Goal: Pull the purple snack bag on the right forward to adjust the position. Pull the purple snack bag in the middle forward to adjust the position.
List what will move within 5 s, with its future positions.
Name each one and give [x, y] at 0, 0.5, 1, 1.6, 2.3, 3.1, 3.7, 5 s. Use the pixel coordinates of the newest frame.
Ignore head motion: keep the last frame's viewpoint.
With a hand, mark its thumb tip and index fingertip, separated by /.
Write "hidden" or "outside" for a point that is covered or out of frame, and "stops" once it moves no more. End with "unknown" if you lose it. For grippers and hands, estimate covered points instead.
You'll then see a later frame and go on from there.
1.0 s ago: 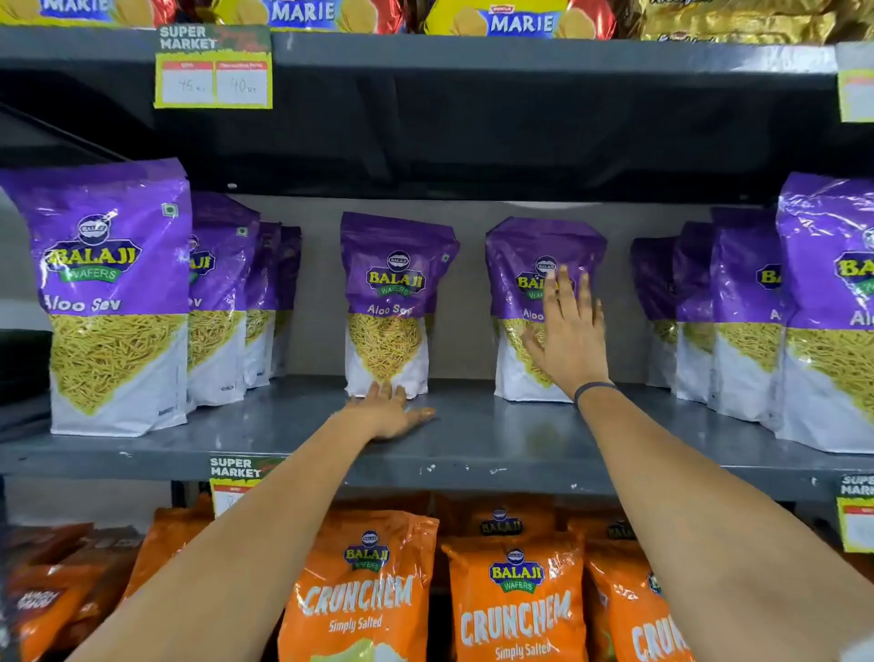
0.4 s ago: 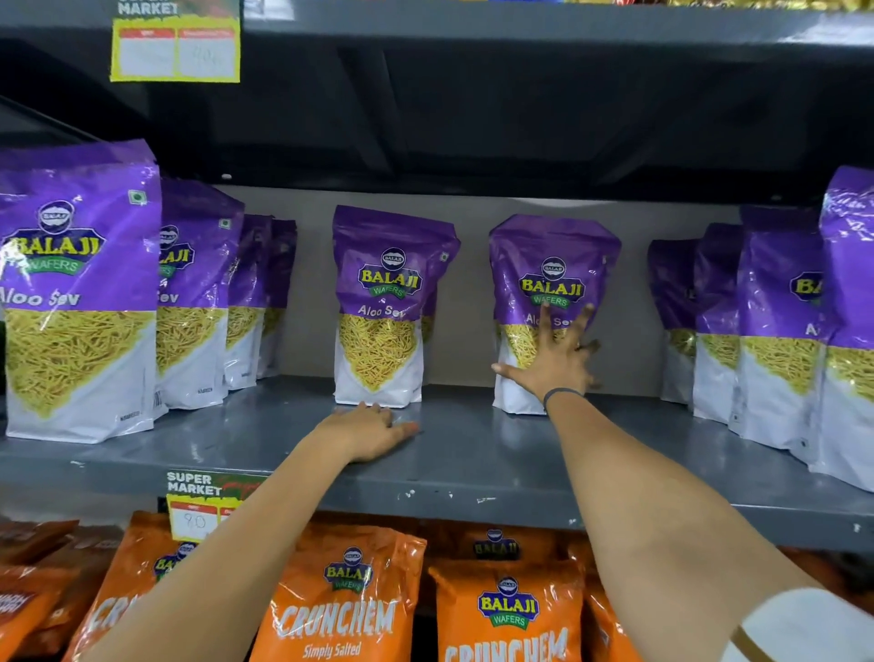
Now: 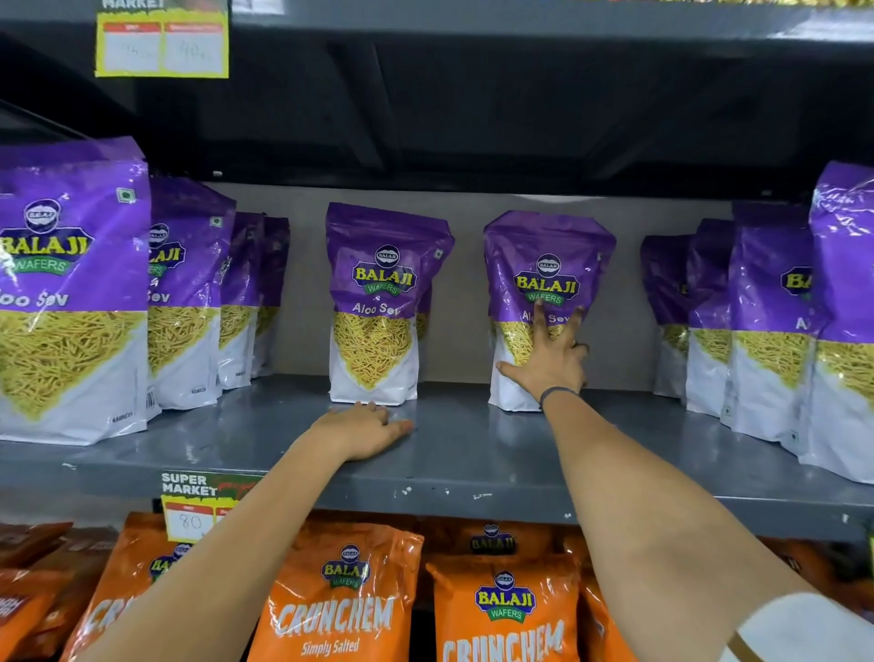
purple Balaji Aloo Sev bag: [545, 311] [549, 311] [557, 312] [570, 313] [591, 314] [600, 315] [595, 315] [580, 316]
left hand: [410, 420]/[388, 412] [409, 418]/[389, 409] [407, 418]/[387, 406] [407, 418]/[388, 409] [407, 418]/[388, 408] [410, 419]/[389, 409] [382, 399]/[362, 381] [290, 410]/[292, 412]
right hand: [496, 366]/[539, 304] [503, 370]/[546, 302] [508, 373]/[555, 301] [515, 381]/[568, 302] [529, 391]/[588, 300] [535, 395]/[602, 299] [505, 358]/[582, 290] [337, 354]/[363, 294]

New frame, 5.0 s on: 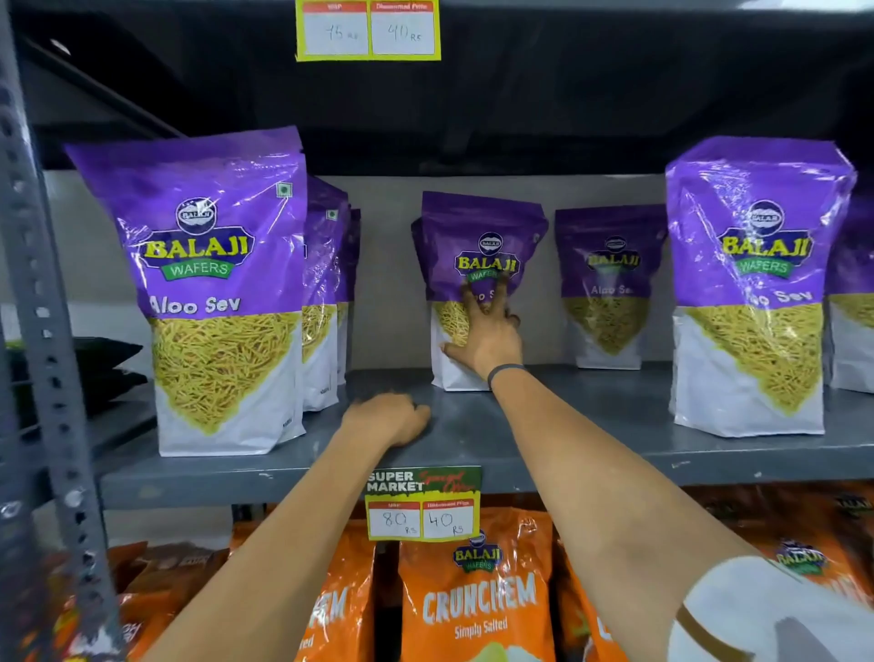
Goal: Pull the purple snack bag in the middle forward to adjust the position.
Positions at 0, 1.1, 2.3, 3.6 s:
purple Balaji Aloo Sev bag: [479, 292] [498, 290] [534, 291] [527, 290]
right hand: [444, 344]/[465, 283] [456, 348]/[476, 283] [476, 376]/[505, 277] [507, 397]/[514, 340]

